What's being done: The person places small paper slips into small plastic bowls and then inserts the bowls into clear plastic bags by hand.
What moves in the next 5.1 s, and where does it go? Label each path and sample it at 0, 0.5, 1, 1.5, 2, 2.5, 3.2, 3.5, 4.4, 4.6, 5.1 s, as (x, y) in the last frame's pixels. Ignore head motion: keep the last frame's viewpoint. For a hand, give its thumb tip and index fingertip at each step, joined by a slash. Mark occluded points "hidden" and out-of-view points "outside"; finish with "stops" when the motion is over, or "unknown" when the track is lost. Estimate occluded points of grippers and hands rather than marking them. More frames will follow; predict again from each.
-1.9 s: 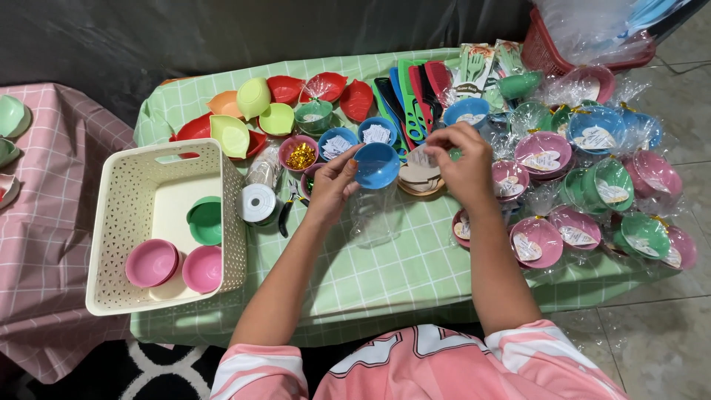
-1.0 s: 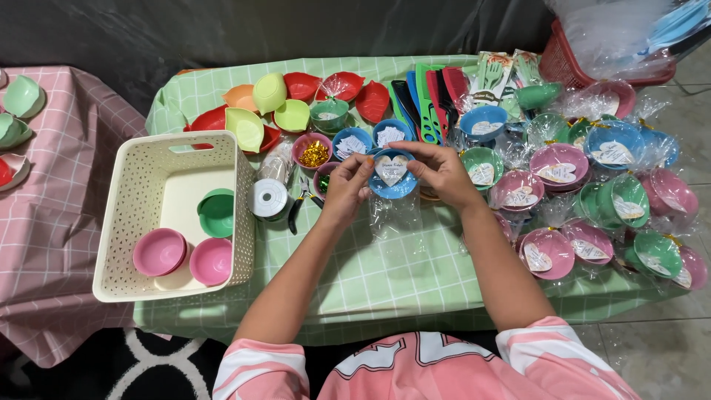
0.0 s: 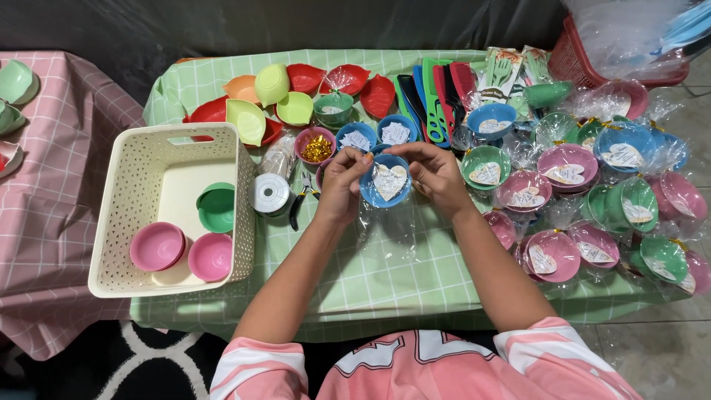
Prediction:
small blue plastic bowl: (386, 182) (389, 197) (378, 204) (368, 215) (375, 219) (383, 175) (377, 172) (387, 177) (389, 203) (387, 203) (403, 195)
heart-shaped paper slip: (389, 181) (392, 191) (379, 200) (369, 213) (372, 219) (379, 177) (376, 175) (385, 178) (389, 200) (387, 199) hidden
clear plastic bag: (387, 217) (391, 214) (376, 214) (366, 217) (372, 209) (387, 167) (386, 163) (385, 169) (381, 188) (383, 188) (400, 178)
left hand: (372, 154)/(365, 162) (377, 160)/(370, 166) (376, 157)/(368, 162) (371, 153)/(362, 158) (372, 155)/(364, 158) (395, 181)/(369, 134) (397, 180)/(365, 138) (414, 191)/(373, 142) (387, 166)/(382, 152) (385, 164)/(377, 150) (394, 170)/(359, 137)
right hand: (407, 158)/(391, 146) (403, 159)/(400, 163) (384, 177)/(381, 172) (378, 189)/(381, 181) (372, 193)/(385, 186) (397, 163)/(413, 161) (404, 171)/(411, 123) (399, 154)/(389, 149) (390, 162)/(378, 168) (387, 165)/(374, 172) (413, 150)/(397, 163)

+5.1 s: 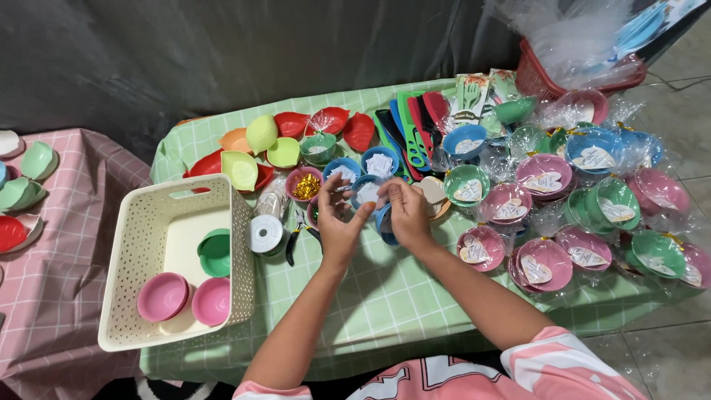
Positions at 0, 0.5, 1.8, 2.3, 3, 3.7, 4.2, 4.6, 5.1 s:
small blue plastic bowl: (388, 224) (389, 232) hidden hidden (400, 208) (400, 211) stops
clear plastic bag: (383, 209) (385, 219) (372, 201) (370, 201) (406, 180) (407, 180) (405, 181) (398, 185) (397, 186)
left hand: (374, 203)/(340, 176) (379, 206)/(380, 201) (369, 201)/(363, 191) (373, 202)/(364, 186) (297, 188)/(302, 184) (296, 191)/(300, 184) (302, 185)/(299, 182) stops
right hand: (391, 182)/(378, 195) (384, 195)/(379, 206) (370, 214)/(372, 219) (375, 215)/(376, 216) (403, 183)/(398, 196) (402, 184)/(400, 198) (401, 184)/(399, 199) (391, 187)/(388, 198) (389, 188)/(384, 196)

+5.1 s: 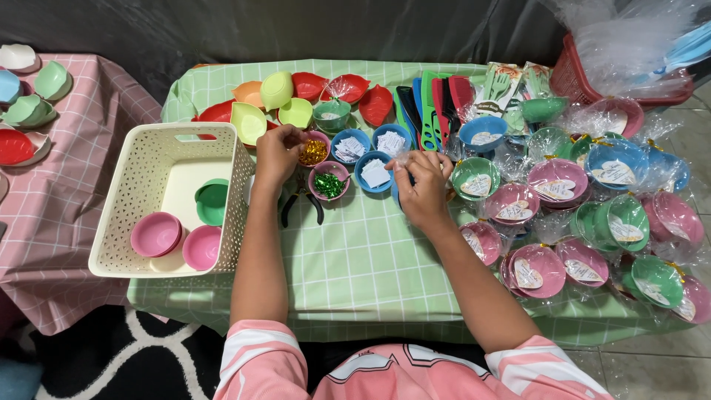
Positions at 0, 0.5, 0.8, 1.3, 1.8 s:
clear plastic bag: (402, 162) (397, 168) (399, 167) (403, 169) (405, 183)
gold twist tie: (307, 141) (384, 155) (391, 158) hidden hidden
left hand: (304, 148)/(307, 139) (376, 158)/(382, 149) (386, 160)/(392, 151) (392, 163)/(399, 150) (393, 178)/(392, 130)
right hand: (394, 163)/(387, 170) (391, 164)/(390, 152) (392, 162)/(392, 153) (390, 156)/(400, 156) (390, 169)/(398, 165)

